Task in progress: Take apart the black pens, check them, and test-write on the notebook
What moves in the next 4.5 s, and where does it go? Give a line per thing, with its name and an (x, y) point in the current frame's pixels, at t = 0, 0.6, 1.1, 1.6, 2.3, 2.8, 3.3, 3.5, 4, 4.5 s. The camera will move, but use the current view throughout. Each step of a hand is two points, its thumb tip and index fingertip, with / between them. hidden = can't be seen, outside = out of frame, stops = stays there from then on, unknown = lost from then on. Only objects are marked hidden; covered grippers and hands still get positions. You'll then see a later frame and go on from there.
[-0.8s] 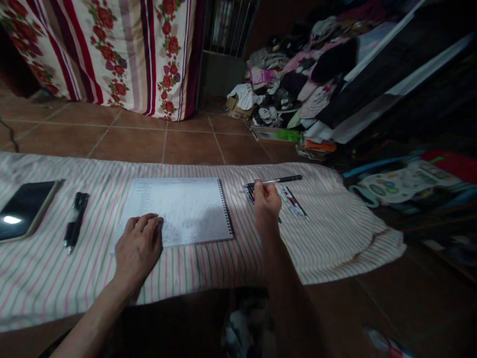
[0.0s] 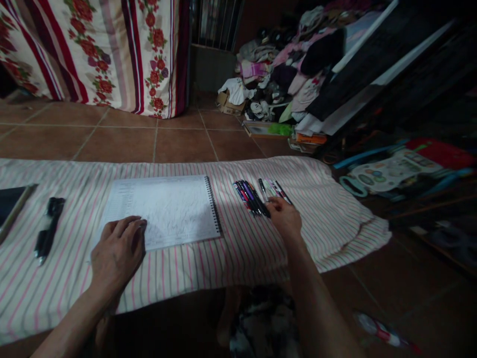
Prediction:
black pen: (265, 193) (259, 195) (251, 194) hidden hidden hidden hidden hidden hidden hidden
black pen: (51, 230) (51, 230) (51, 230) (51, 230) (51, 230) (50, 222) (57, 224) (59, 215) (89, 211) (118, 211)
bunch of pens: (251, 198) (251, 198) (243, 195) (243, 195) (240, 195) (245, 200) stops
left hand: (143, 231)/(146, 222) (143, 230)/(146, 222) (143, 230)/(147, 222) (143, 230)/(146, 222) (109, 222)/(114, 215) (40, 233)/(43, 231) (59, 234)/(55, 234) (56, 228)/(56, 230) (106, 212)/(101, 210) (134, 213)/(127, 208)
right hand: (269, 204)/(268, 201) (255, 200)/(259, 194) (244, 203)/(253, 190) (243, 204)/(250, 190) (239, 195)/(242, 187) (201, 196)/(201, 190) (183, 198)/(183, 192) (182, 197)/(181, 193) (157, 213)/(155, 205) (151, 207)/(151, 206)

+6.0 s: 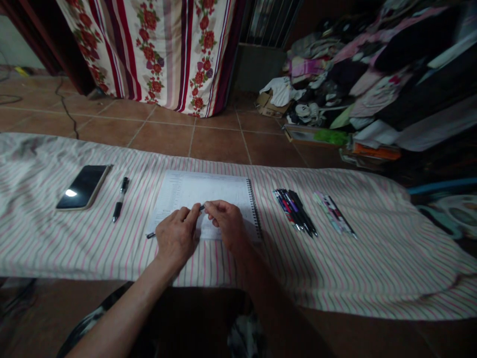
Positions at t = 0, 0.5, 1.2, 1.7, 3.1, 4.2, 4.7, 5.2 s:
thin pen ink refill: hidden hidden hidden hidden (206, 207) (230, 204) (230, 214) (230, 212)
left hand: (195, 220)/(198, 205) (194, 214)/(193, 207) (198, 217)/(196, 211) (198, 217)/(196, 211) (196, 216)/(194, 211) (195, 216)/(193, 212) (196, 217)/(193, 213) (205, 222)/(202, 219)
right hand: (205, 202)/(205, 210) (203, 202)/(201, 200) (204, 204)/(206, 211) (203, 206)/(204, 209) (210, 203)/(210, 206) (237, 198)/(238, 199) (240, 202)/(241, 198) (243, 202)/(240, 196)

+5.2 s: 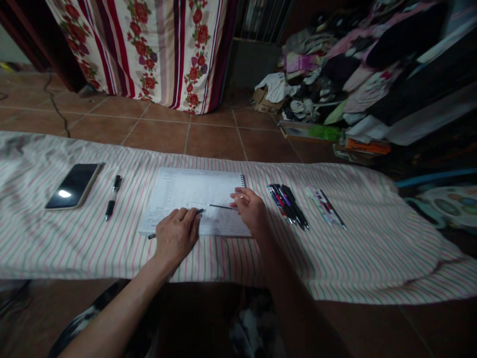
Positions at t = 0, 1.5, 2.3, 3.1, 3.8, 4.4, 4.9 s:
black pen: (176, 224) (176, 223) (174, 222) (176, 222) (183, 223) (187, 219) (188, 218)
left hand: (199, 217)/(197, 215) (197, 216)/(195, 213) (195, 214)/(194, 208) (198, 216)/(196, 210) (201, 221)/(202, 210) (191, 225)/(190, 215) (184, 228)/(186, 218)
right hand: (237, 198)/(234, 191) (246, 197)/(239, 190) (238, 201)/(235, 202) (244, 196)/(240, 194) (213, 215)/(210, 207) (212, 211)/(210, 208) (209, 208)/(207, 203)

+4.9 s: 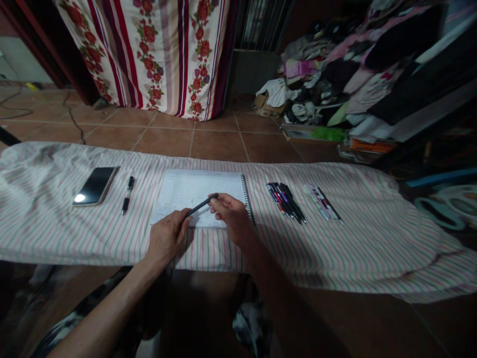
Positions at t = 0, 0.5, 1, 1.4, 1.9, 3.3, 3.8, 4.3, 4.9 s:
black pen: (193, 210) (194, 211) (194, 214) (194, 202) (182, 215) (183, 222) (175, 218) (176, 218) (185, 221)
thin pen ink refill: (226, 200) (226, 200) (226, 200) (226, 200) (226, 200) (226, 200) (224, 200) (221, 197) (224, 187)
left hand: (190, 219)/(191, 212) (190, 219)/(192, 213) (192, 220)/(194, 215) (184, 207)/(183, 201) (181, 204)/(185, 206) (189, 213)/(193, 218) (176, 213)/(183, 212) (179, 213)/(185, 212) (191, 213)/(194, 217)
right hand: (211, 200)/(209, 198) (211, 198)/(209, 202) (213, 198)/(210, 201) (216, 195)/(213, 193) (183, 230)/(177, 224) (228, 199)/(223, 194) (225, 201)/(225, 202) (223, 198)/(220, 194) (226, 190)/(221, 185)

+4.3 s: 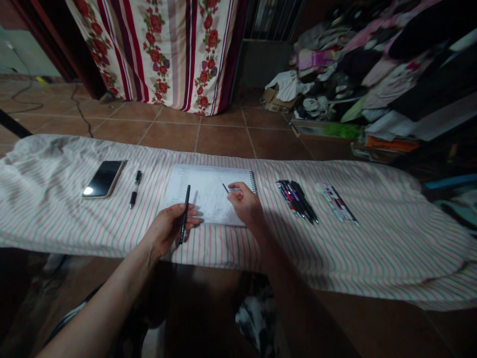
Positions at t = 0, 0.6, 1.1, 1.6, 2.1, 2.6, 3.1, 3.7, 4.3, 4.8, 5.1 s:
black pen: (185, 214) (193, 217) (198, 216) (201, 218) stops
thin pen ink refill: (230, 194) (235, 183) (251, 183) (251, 183) (250, 183) (251, 184) (251, 184) (251, 184) (245, 185) (240, 188) (237, 189)
left hand: (187, 208)/(193, 208) (200, 209)/(203, 213) (207, 214)/(208, 217) (211, 216)/(209, 220) (212, 216)/(209, 221) stops
right hand: (232, 195)/(229, 190) (237, 187)/(231, 182) (258, 178)/(251, 179) (258, 178)/(251, 180) (256, 179)/(249, 181) (256, 179)/(249, 180) (257, 179)/(249, 181) (256, 179)/(249, 181) (250, 181)/(243, 181) (243, 182)/(237, 183) (240, 184)/(233, 184)

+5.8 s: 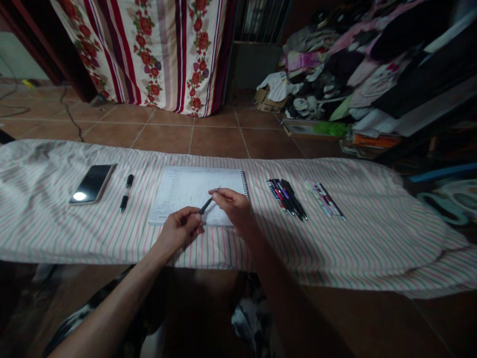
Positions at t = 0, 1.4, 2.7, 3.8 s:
left hand: (206, 215)/(204, 216) (211, 213)/(208, 215) (214, 217)/(211, 221) (214, 218)/(212, 222)
right hand: (214, 195)/(208, 194) (244, 202)/(246, 200) (226, 195)/(223, 195) (223, 200)/(218, 199)

